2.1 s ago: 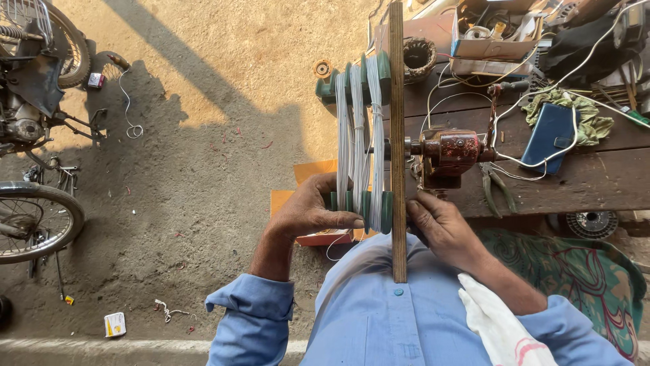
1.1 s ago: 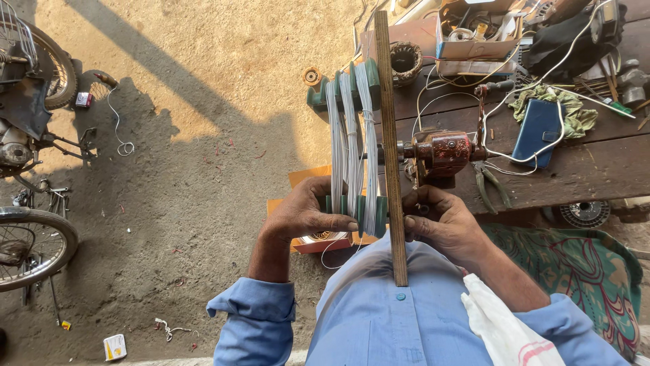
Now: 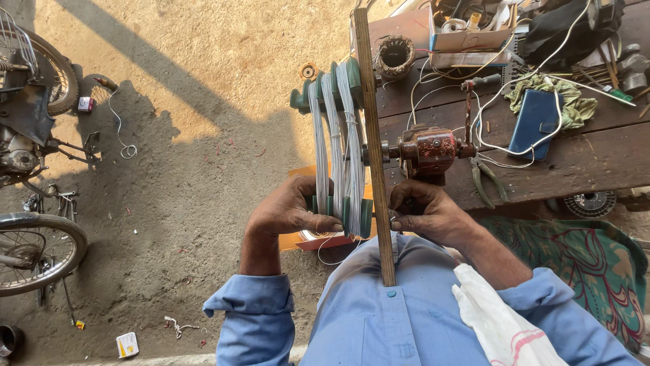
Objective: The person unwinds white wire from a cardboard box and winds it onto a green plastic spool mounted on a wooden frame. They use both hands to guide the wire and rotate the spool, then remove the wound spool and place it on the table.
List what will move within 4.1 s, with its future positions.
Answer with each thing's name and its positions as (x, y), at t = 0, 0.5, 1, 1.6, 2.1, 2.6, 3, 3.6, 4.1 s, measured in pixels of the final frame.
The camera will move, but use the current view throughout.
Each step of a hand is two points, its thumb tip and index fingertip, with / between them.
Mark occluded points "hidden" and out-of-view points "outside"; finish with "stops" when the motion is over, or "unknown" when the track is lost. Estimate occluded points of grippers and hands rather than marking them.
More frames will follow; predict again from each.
coil of white wire: (338, 148) (337, 150) (329, 149) (324, 150) (329, 149) (336, 143) (330, 133) (292, 137) (313, 170)
detachable green stepped spool: (343, 213) (345, 213) (337, 214) (334, 212) (337, 211) (341, 200) (337, 188) (320, 187) (339, 214)
left hand: (335, 228)/(342, 204) (334, 228)/(343, 201) (326, 228)/(333, 202) (329, 223)/(332, 194) (325, 222)/(333, 195) (325, 210)/(337, 189) (317, 196)/(329, 179) (306, 201)/(314, 179) (325, 232)/(333, 211)
right hand: (397, 226)/(394, 210) (397, 226)/(406, 212) (469, 184)/(466, 176) (442, 170)/(443, 160) (487, 158)/(490, 155) (352, 178)/(353, 124) (341, 149)/(337, 128) (302, 154)/(296, 143) (372, 146)/(365, 116)

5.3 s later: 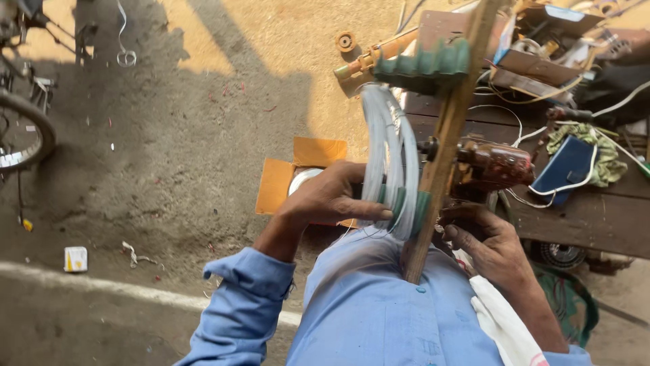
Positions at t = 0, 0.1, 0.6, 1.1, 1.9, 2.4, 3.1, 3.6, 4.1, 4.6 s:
coil of white wire: (389, 161) (385, 160) (374, 162) (377, 166) (379, 162) (382, 162) (380, 160) (384, 162) (384, 161) (388, 157)
wooden winding arm with fixed green spool: (447, 145) (446, 148) (431, 148) (435, 147) (433, 149) (434, 148) (434, 150) (440, 150) (438, 148) (433, 144)
detachable green stepped spool: (399, 208) (390, 209) (366, 204) (374, 202) (374, 205) (380, 207) (374, 204) (381, 209) (382, 206) (389, 196)
left hand: (384, 217)/(393, 193) (379, 219)/(386, 199) (363, 216)/(369, 192) (370, 219)/(371, 189) (366, 223)/(372, 191) (370, 224)/(377, 198) (368, 219)/(373, 193) (375, 225)/(381, 197) (372, 222)/(380, 197) (379, 212)/(389, 187)
right hand: (453, 229)/(448, 213) (466, 222)/(461, 211) (479, 214)/(481, 208) (471, 176)/(475, 170) (438, 230)/(435, 219) (422, 226)/(420, 210) (484, 182)/(489, 173) (509, 209)/(512, 196) (428, 229)/(430, 208) (431, 194)/(421, 192)

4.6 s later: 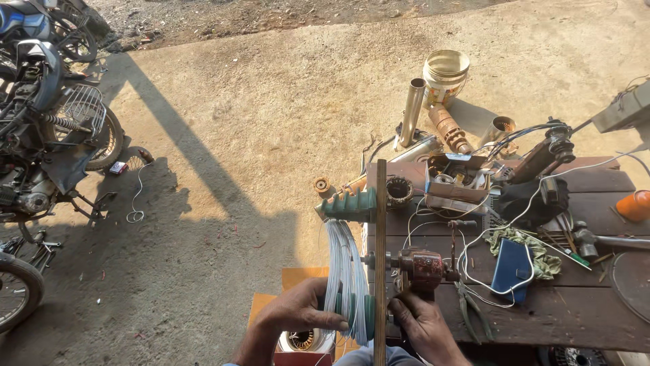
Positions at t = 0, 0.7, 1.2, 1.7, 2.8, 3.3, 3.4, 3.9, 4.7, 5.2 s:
coil of white wire: (346, 277) (344, 278) (344, 277) (346, 278) (352, 280) (354, 280) (350, 281) (344, 283) (266, 325) outside
left hand: (344, 326)/(353, 303) (342, 332)/(351, 309) (343, 331)/(352, 308) (345, 327)/(356, 303) (339, 328)/(357, 299) (310, 233)/(317, 217) (325, 242)/(346, 226) (339, 254)/(339, 247) (280, 287)/(283, 289) (290, 352)/(286, 342)
right hand: (396, 307)/(388, 307) (394, 329)/(389, 314) (390, 328)/(388, 320) (391, 314)/(387, 309) (341, 256)/(343, 224) (338, 260)/(341, 232) (335, 260)/(341, 230) (328, 270)/(324, 241) (290, 354)/(272, 315) outside

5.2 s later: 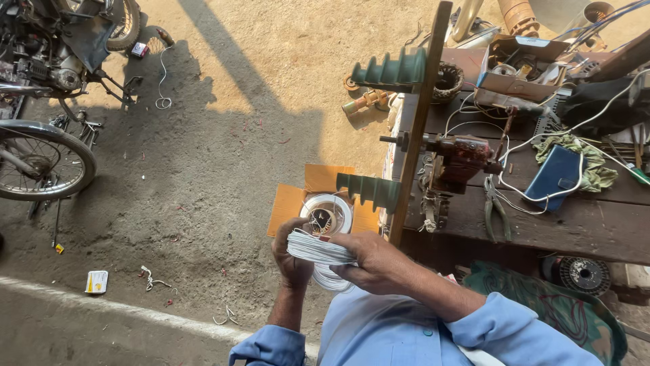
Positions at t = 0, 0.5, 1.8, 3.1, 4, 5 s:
coil of white wire: (323, 254) (448, 284) (479, 191) stops
wooden winding arm with fixed green spool: (416, 137) (416, 137) (398, 130) (443, 120) (442, 122) (433, 118)
detachable green stepped spool: (370, 191) (370, 191) (372, 190) (382, 159) stops
green-handled pliers: (496, 210) (496, 210) (496, 210) (450, 237) (416, 220) (426, 214)
left hand: (311, 223)/(308, 214) (362, 251)/(337, 193) (396, 216)/(386, 176) (403, 184)/(399, 157) (399, 196)/(398, 160) (403, 191)/(397, 157)
right hand: (337, 271)/(330, 252) (480, 302)/(466, 293) (486, 223)/(500, 207) (451, 251)/(436, 244) (401, 242)/(407, 209) (410, 235)/(413, 227)

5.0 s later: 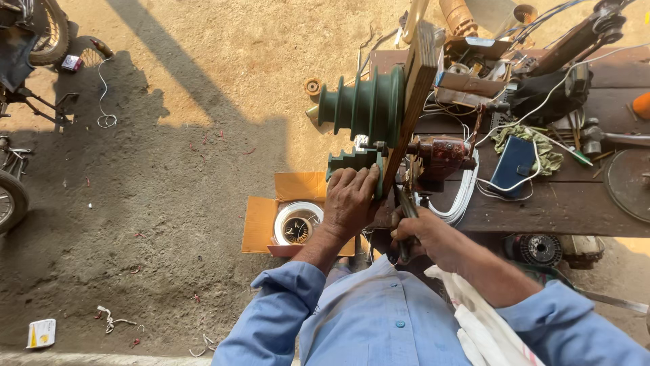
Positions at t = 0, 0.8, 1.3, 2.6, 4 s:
wooden winding arm with fixed green spool: (406, 122) (373, 130) (351, 120) (378, 121) (390, 125)
detachable green stepped spool: (357, 167) (341, 166) (329, 174) (353, 179) (343, 176)
green-handled pliers: (407, 216) (406, 203) (532, 233) (577, 207) (577, 207)
left hand: (384, 196)/(375, 163) (376, 193)/(372, 164) (371, 206)/(363, 176) (384, 155)/(352, 103) (398, 232)/(395, 235)
right hand: (394, 238)/(395, 229) (398, 238)/(390, 226) (507, 243)/(506, 249) (521, 179)/(525, 179) (449, 234)/(444, 229)

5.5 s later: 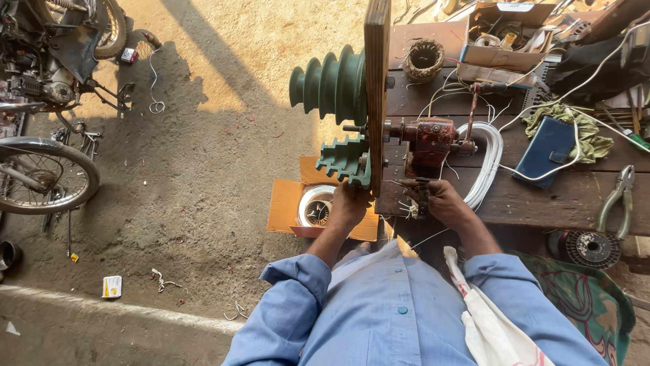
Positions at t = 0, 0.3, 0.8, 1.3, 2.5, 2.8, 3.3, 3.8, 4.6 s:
wooden winding arm with fixed green spool: (377, 107) (377, 107) (377, 107) (378, 113) (396, 110) (404, 111) (412, 105) (412, 104) (405, 98)
detachable green stepped spool: (344, 161) (344, 161) (344, 161) (344, 164) (354, 160) (357, 162) stops
left hand: (372, 182)/(376, 181) (341, 185)/(340, 187) (351, 214)/(348, 214) (377, 206)/(389, 211) (389, 192)/(401, 193) (394, 195)/(401, 196) (399, 195)/(404, 198) (398, 200)/(403, 206) (389, 197)/(394, 201)
right hand: (402, 187)/(393, 180) (427, 192)/(422, 191) (433, 179)/(426, 173) (442, 204)/(442, 200) (399, 216)/(403, 215) (398, 220)/(404, 215) (407, 222)/(413, 211) (400, 207)/(402, 197) (393, 195)/(395, 194)

